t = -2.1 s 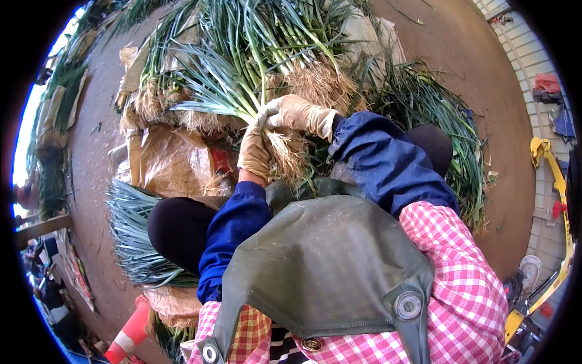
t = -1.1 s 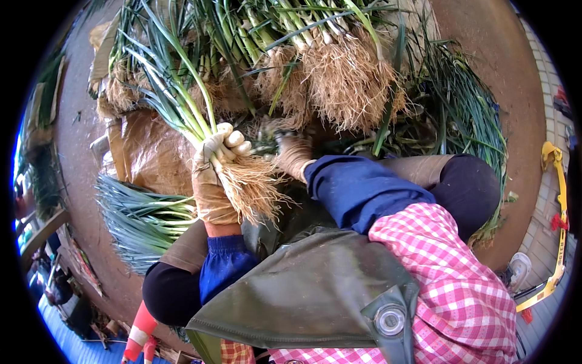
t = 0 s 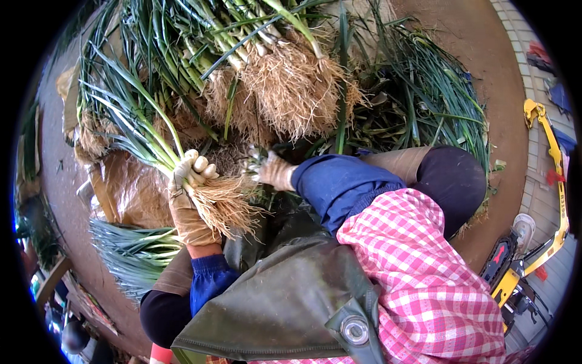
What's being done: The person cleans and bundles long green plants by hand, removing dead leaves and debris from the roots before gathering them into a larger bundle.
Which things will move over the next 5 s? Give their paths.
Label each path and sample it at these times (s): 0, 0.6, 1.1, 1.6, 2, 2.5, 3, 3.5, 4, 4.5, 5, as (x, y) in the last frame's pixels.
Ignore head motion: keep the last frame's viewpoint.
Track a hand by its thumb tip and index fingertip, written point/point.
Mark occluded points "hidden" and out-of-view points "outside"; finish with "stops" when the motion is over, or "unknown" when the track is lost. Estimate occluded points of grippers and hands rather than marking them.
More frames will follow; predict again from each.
bunch of green onions: (166, 157) (184, 129) (190, 122) (96, 152) (189, 134) (219, 136) (182, 141) (203, 134) (204, 136) (194, 138) (215, 117)
handful of leaf scraps: (255, 168) (344, 101) (481, 105) hidden hidden hidden hidden hidden hidden hidden hidden
left hand: (185, 157)/(186, 161) (212, 131)/(205, 139) (218, 126)/(226, 116) (221, 131)/(230, 118) (231, 149)/(240, 129) (256, 152)/(264, 141) (225, 145)/(240, 144) (230, 143)/(248, 137) (227, 148)/(252, 145) (249, 149)/(256, 148) (259, 148)/(256, 142)
right hand: (269, 179)/(256, 171) (322, 107)/(324, 106) (488, 136)/(491, 131) (419, 68)/(411, 51) (300, 55)/(305, 58) (260, 117)/(254, 112) (210, 114)/(223, 108) (275, 225)/(268, 213) (229, 145)/(236, 143) (207, 121)/(219, 112) (216, 99)/(226, 88)

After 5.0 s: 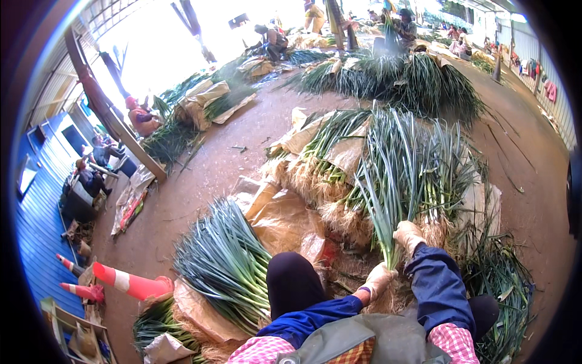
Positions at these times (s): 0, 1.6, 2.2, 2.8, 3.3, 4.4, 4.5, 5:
bunch of green onions: (386, 238) (313, 62) (340, 86) (357, 119) hidden (232, 291) hidden hidden
small bunch of green onions: hidden hidden hidden hidden hidden (445, 195) (441, 194) (433, 202)
left hand: (394, 269)/(394, 266) (245, 53)/(242, 50) (286, 59)/(282, 56) (288, 83)/(293, 76) (201, 88)/(194, 88) (229, 304)/(222, 304) (219, 295)/(211, 292) (404, 216)/(405, 210)
right hand: (392, 231)/(398, 230) (464, 221)/(463, 225) (429, 192)/(419, 185) (424, 202)/(427, 206) (463, 220)/(463, 226) (442, 202)/(449, 203) (431, 211)/(437, 215) (429, 233)/(432, 233)

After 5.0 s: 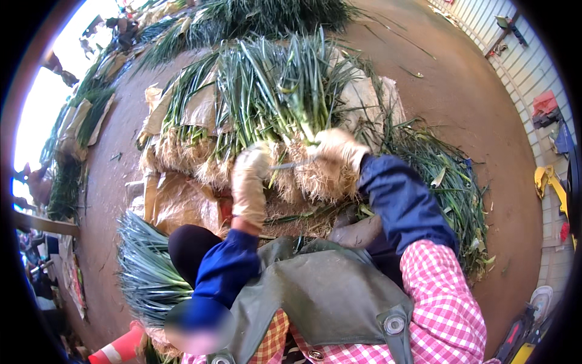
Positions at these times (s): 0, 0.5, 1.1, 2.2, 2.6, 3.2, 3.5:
small bunch of green onions: (304, 120) (313, 147) (301, 140) (294, 142) (280, 143) (286, 146) (289, 143)
left hand: (263, 153)/(264, 145) (315, 174)/(320, 172) (304, 168)/(313, 171) (284, 164)/(299, 167) (282, 162)/(292, 165) (275, 166)/(281, 164) (274, 167)/(279, 166)
right hand: (312, 154)/(318, 151) (384, 166)/(390, 164) (308, 161)/(316, 154) (299, 149)/(297, 147) (288, 145)/(288, 148) (483, 124)/(477, 135) (522, 185)/(523, 184)

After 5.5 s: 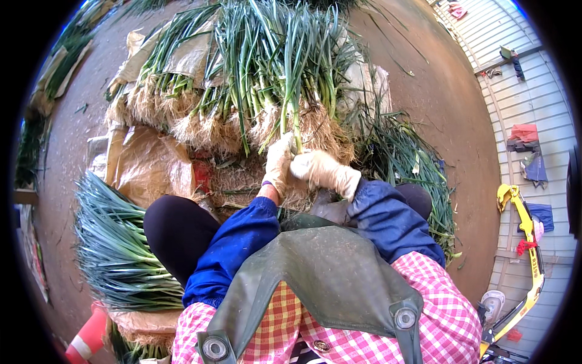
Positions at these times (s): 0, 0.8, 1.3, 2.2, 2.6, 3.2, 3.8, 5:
small bunch of green onions: (290, 114) (283, 102) (282, 115) (278, 117) (277, 116) (276, 117) (273, 113) (284, 111)
loose green onion leaf: hidden hidden hidden hidden hidden (293, 113) (305, 157) hidden
left hand: (288, 131)/(293, 144) (291, 123)/(295, 136) (294, 142)/(299, 145) (264, 132)/(284, 136) (266, 136)/(285, 136) (280, 148)/(285, 148) (278, 141)/(280, 139) (296, 152)/(295, 136)
right hand: (291, 178)/(297, 178) (309, 131)/(309, 134) (289, 104)/(287, 109) (320, 145)/(310, 149) (283, 133)/(277, 137) (280, 131)/(276, 136) (308, 209)/(308, 207) (291, 177)/(293, 183)

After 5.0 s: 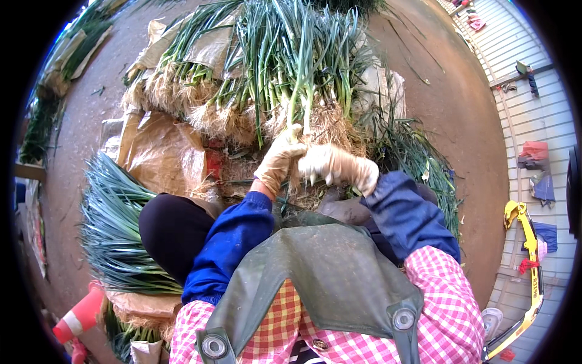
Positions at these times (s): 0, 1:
left hand: (308, 145)/(308, 130) (296, 137)/(300, 138)
right hand: (302, 169)/(303, 175) (292, 131)/(284, 134)

